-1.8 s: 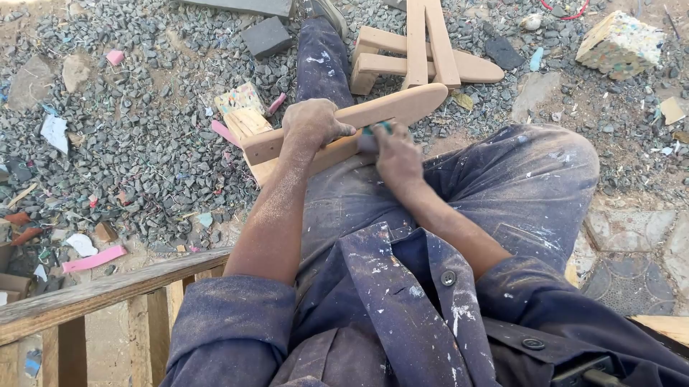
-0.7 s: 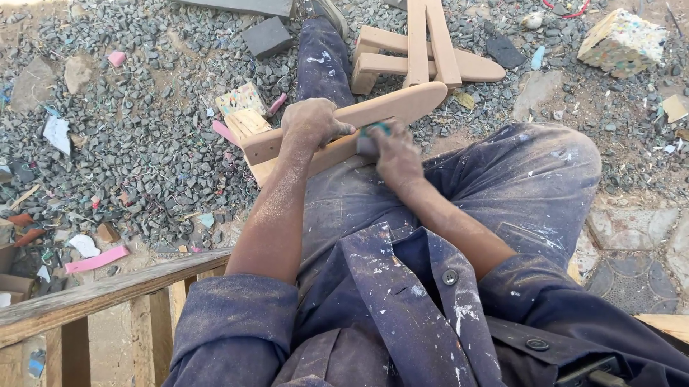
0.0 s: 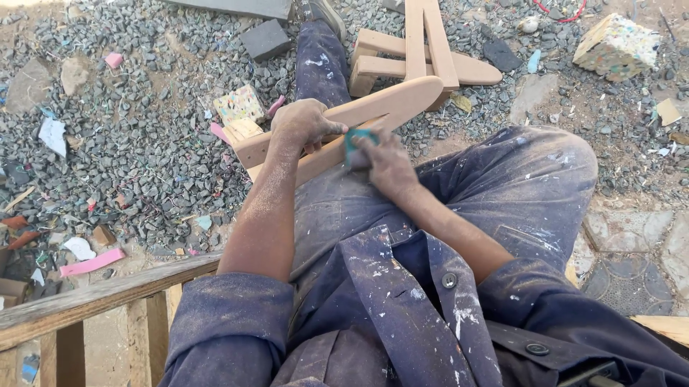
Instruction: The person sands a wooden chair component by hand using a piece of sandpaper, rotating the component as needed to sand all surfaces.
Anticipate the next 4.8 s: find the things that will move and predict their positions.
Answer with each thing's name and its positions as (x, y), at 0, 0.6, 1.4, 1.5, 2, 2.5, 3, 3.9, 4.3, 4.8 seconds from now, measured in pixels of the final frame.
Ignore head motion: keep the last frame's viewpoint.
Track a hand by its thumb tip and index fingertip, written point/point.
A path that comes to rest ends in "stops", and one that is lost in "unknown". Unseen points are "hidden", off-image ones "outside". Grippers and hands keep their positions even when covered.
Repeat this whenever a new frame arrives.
V-shaped wooden chair component: (347, 123) (345, 123) (347, 126) (347, 124) (347, 123) (347, 124) (351, 127) (361, 130) (360, 132) (356, 126)
folded sandpaper with green backing: (361, 148) (365, 144) (354, 156) (372, 139) (343, 158) (345, 149) (348, 152) (347, 162) (313, 173) (371, 146)
left hand: (339, 132)/(325, 134) (341, 130)/(323, 133) (351, 131)/(331, 129) (351, 130)/(330, 128) (355, 123)/(328, 126) (355, 118)/(329, 126) (351, 113)/(335, 126) (349, 126)/(351, 126) (349, 125)/(357, 120) (350, 116)/(351, 119)
right hand: (377, 159)/(354, 144) (383, 158)/(362, 136) (360, 166)/(347, 147) (379, 152)/(372, 131) (357, 162)/(338, 154) (342, 160)/(328, 155) (351, 159)/(333, 150) (367, 171)/(332, 155) (328, 185)/(297, 176) (387, 155)/(373, 129)

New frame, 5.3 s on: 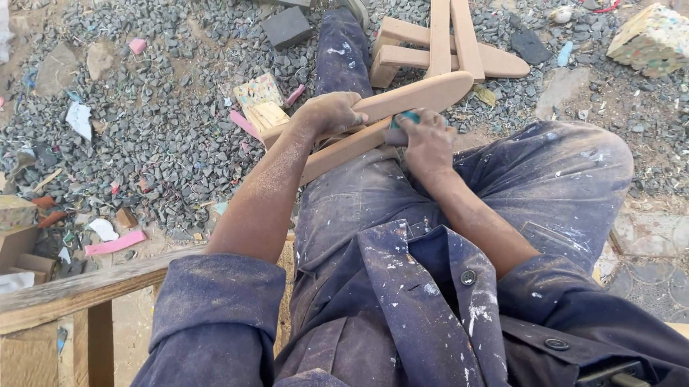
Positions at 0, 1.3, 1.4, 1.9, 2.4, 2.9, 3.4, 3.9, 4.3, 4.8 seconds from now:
folded sandpaper with green backing: (401, 129) (384, 138) (378, 141) (395, 133) (386, 138) (384, 139) (393, 132) (376, 143) (368, 147) (384, 142)
right hand: (419, 134)/(398, 118) (403, 143)/(387, 128) (397, 148)/(378, 132) (412, 142)/(396, 125) (406, 145)/(386, 129) (403, 149)/(388, 132) (409, 146)/(395, 120) (393, 152)/(375, 130) (385, 154)/(367, 142) (400, 150)/(385, 132)

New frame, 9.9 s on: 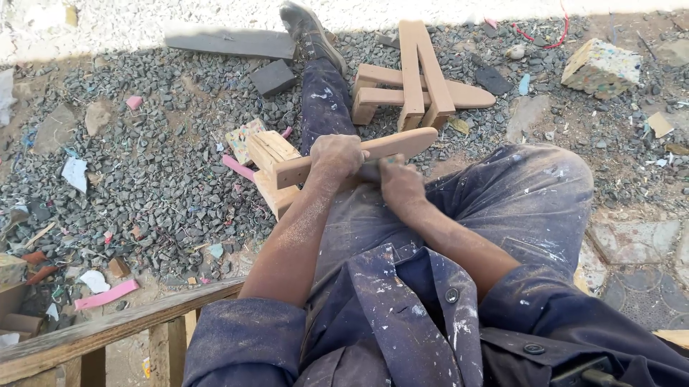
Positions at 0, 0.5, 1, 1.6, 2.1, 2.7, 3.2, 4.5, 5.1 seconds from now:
folded sandpaper with green backing: (372, 171) (376, 169) (377, 170) (386, 165) (371, 177) (376, 173) (384, 169) (376, 175) (378, 174)
right hand: (391, 174)/(385, 166) (391, 173)/(387, 165) (392, 173)/(388, 167) (406, 167)/(394, 162) (392, 179)/(379, 171) (398, 177)/(389, 167) (402, 174)/(393, 165) (397, 180)/(386, 170) (393, 178)/(388, 171)

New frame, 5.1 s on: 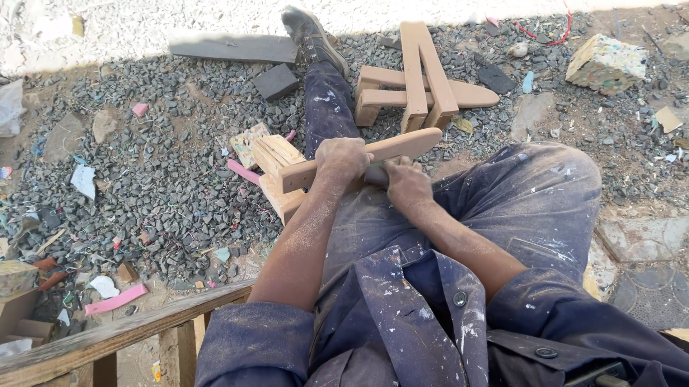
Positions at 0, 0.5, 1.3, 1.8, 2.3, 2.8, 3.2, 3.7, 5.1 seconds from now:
V-shaped wooden chair component: (365, 155) (364, 155) (364, 157) (364, 156) (363, 156) (364, 157) (362, 161) (360, 160) (355, 166)
folded sandpaper with green backing: (378, 173) (387, 165) (375, 174) (387, 166) (372, 176) (382, 172) (367, 184) (383, 171) (387, 175)
right hand: (393, 177)/(388, 170) (404, 173)/(397, 159) (397, 179)/(386, 170) (406, 174)/(398, 161) (390, 179)/(382, 174) (401, 175)/(392, 168) (386, 184)/(373, 182) (406, 172)/(392, 169) (409, 178)/(392, 175)

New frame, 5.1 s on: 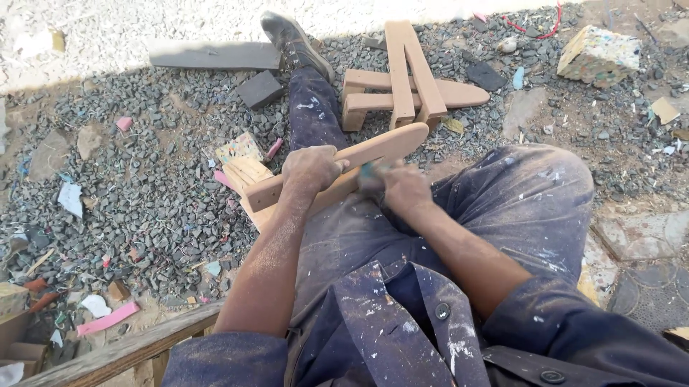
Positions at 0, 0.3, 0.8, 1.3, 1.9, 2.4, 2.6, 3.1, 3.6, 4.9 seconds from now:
V-shaped wooden chair component: (339, 171) (333, 166) (362, 67) (304, 69) (316, 144) (316, 141) (326, 150) (334, 168) (325, 181) (325, 178)
folded sandpaper with green backing: (372, 178) (376, 167) (438, 116) (468, 105) (387, 143) (392, 141) (395, 143) (386, 143) (368, 183) (340, 201)
left hand: (344, 162)/(329, 168) (331, 168)/(319, 168) (347, 76)/(342, 81) (358, 119)/(347, 108) (353, 160)/(348, 152) (276, 136)/(266, 145) (232, 143)/(175, 115) (342, 173)/(329, 163) (326, 172)/(326, 164) (313, 192)/(317, 174)
right hand: (394, 181)/(378, 178) (404, 182)/(379, 162) (419, 133)/(440, 110) (443, 115)/(458, 104) (366, 156)/(374, 157) (371, 169)/(391, 134) (383, 168)/(394, 140) (383, 174)/(380, 150) (394, 194)/(372, 179) (355, 209)/(339, 187)

